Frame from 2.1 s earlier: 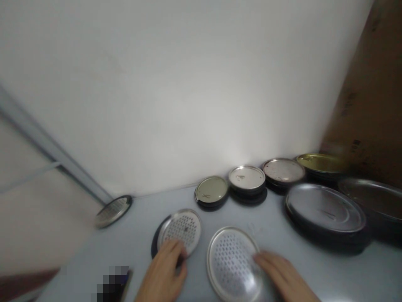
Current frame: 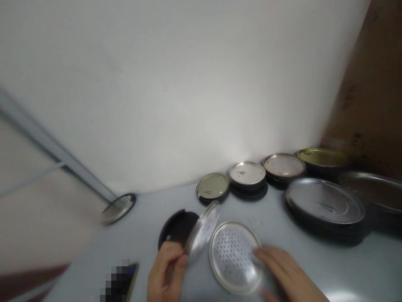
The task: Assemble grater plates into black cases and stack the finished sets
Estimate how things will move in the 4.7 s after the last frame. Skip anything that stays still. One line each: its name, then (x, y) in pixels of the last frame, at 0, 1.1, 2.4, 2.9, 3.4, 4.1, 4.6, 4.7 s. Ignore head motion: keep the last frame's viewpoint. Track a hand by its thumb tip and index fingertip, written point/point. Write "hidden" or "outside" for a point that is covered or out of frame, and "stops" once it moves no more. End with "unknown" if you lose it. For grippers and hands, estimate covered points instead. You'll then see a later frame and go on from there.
round steel grater plate: (203, 231) (239, 255) (239, 264) (236, 259) (236, 255) (222, 258) (192, 244) (184, 243)
round black case: (178, 232) (178, 232) (178, 232) (183, 248) (195, 264) (213, 255) (187, 242) (178, 246)
small silver wire clip: (255, 223) (255, 223) (255, 223) (255, 223) (255, 223) (255, 223) (248, 218) (247, 217)
left hand: (183, 254)/(185, 256) (220, 234)/(224, 224) (216, 229)/(217, 216) (164, 239)/(171, 224) (186, 242)/(192, 226) (197, 246)/(204, 233) (166, 239)/(169, 225) (164, 236)/(166, 222)
right hand: (268, 286)/(252, 256) (261, 283)/(253, 241) (257, 296)/(252, 245) (254, 293)/(250, 243) (259, 289)/(252, 247) (242, 289)/(235, 253) (256, 232)/(242, 224) (264, 227)/(251, 224)

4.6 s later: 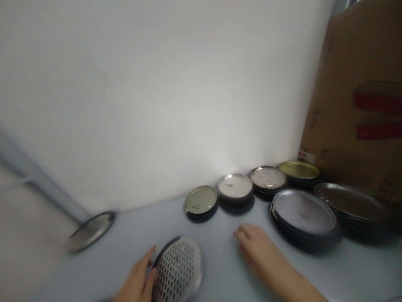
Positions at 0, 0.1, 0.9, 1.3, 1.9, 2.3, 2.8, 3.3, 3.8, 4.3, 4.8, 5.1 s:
round steel grater plate: (178, 269) (169, 269) stops
round black case: (173, 267) (162, 273) stops
small silver wire clip: (238, 234) (236, 233) (226, 225) (215, 229) (216, 220) (217, 219) (220, 221) (220, 222) (220, 223) (218, 223) (215, 223) (215, 224)
left hand: (149, 265)/(153, 248) (147, 262)/(150, 245) (221, 248)/(228, 246) (212, 250)/(218, 252) (215, 222)/(219, 226) (218, 218)/(221, 225) (220, 226)/(224, 225) (219, 228)/(223, 226) (218, 229)/(221, 229) (215, 229)/(217, 231) (211, 228)/(213, 233) (211, 227)/(212, 231)
right hand: (245, 249)/(231, 240) (252, 242)/(241, 240) (228, 223)/(229, 227) (212, 222)/(218, 224) (219, 223)/(217, 224) (217, 220)/(219, 222) (220, 220)/(222, 224) (220, 221)/(221, 227) (220, 223)/(220, 228) (218, 220)/(220, 217) (223, 226)/(214, 228) (222, 224)/(215, 229)

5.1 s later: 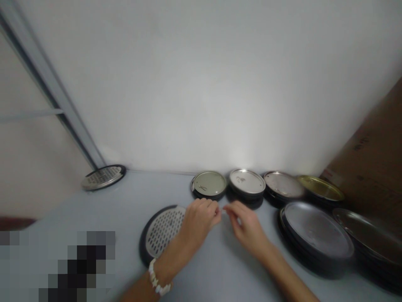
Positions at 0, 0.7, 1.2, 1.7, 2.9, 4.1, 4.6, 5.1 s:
left hand: (216, 210)/(216, 214) (226, 210)/(227, 213) (226, 212)/(227, 216) (225, 213)/(226, 215) (224, 214)/(224, 218) (221, 212)/(228, 203) (221, 215)/(224, 217) (228, 211)/(228, 205)
right hand: (230, 211)/(221, 213) (230, 204)/(228, 205) (228, 205)/(227, 213) (229, 203)/(233, 215) (227, 206)/(232, 218) (224, 208)/(225, 214) (227, 208)/(225, 214) (224, 210)/(226, 214)

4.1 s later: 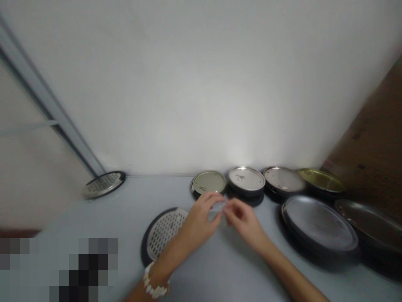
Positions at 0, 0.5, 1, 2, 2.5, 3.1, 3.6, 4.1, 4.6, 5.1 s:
round black case: (164, 237) (164, 237) (164, 237) (166, 247) (175, 247) (186, 246) (184, 251) (193, 244) (199, 238) (197, 239)
small silver wire clip: (223, 206) (225, 212) (225, 207) (216, 218) (218, 219) (215, 222) (214, 220) (217, 213) (224, 205) (212, 218)
left hand: (220, 211)/(227, 202) (221, 215)/(224, 217) (227, 211)/(227, 204) (168, 253)/(177, 211) unknown
right hand: (223, 207)/(225, 214) (226, 207)/(225, 213) (222, 210)/(225, 213) (214, 217)/(216, 231) (214, 221)/(215, 231) (214, 218)/(214, 231) (214, 218)/(217, 231) (221, 210)/(217, 221) (226, 202)/(222, 217) (211, 218)/(209, 232)

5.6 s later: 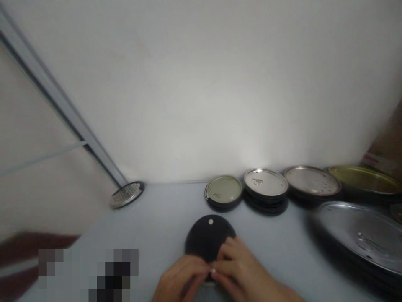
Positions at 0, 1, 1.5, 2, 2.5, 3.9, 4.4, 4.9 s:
round steel grater plate: hidden hidden hidden hidden hidden (148, 208) (134, 200) (123, 193)
round black case: (210, 243) (208, 249) (206, 250) (207, 251) (210, 249) (157, 205) (141, 199) (129, 194)
left hand: (204, 274)/(209, 278) (203, 275)/(205, 287) (201, 275)/(207, 285) (204, 273)/(208, 287) (210, 273)/(212, 285) (136, 205)/(129, 205) unknown
right hand: (213, 276)/(212, 283) (220, 278)/(216, 290) (218, 278)/(217, 292) (219, 279)/(216, 292) (223, 277)/(223, 293) (238, 234)/(233, 228) (235, 239)/(230, 241) (236, 239)/(233, 246)

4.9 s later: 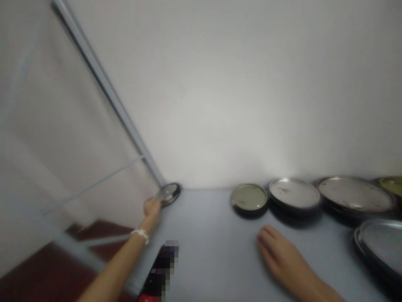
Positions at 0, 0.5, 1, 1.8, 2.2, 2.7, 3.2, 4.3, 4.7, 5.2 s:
olive green metal plate: (249, 197) (250, 195) (245, 198) (260, 262) (265, 266) stops
small dark wire clip: (241, 201) (241, 201) (239, 204) hidden hidden hidden hidden hidden (241, 218) (231, 232)
left hand: (161, 192)/(157, 191) (236, 197)/(235, 193) (230, 190)/(230, 195) (244, 231)/(246, 233) (250, 243)/(252, 236) (245, 247)/(247, 247) (254, 247)/(253, 244) (264, 240)/(266, 241) (241, 218)/(244, 217) (234, 223)/(231, 233)
right hand: (261, 242)/(259, 249) (268, 232)/(264, 233) (267, 231)/(261, 218) (270, 244)/(263, 241) (264, 246)/(260, 244) (267, 246)/(266, 250) (271, 253)/(264, 252) (261, 242)/(258, 246) (269, 226)/(267, 233) (268, 227)/(269, 235)

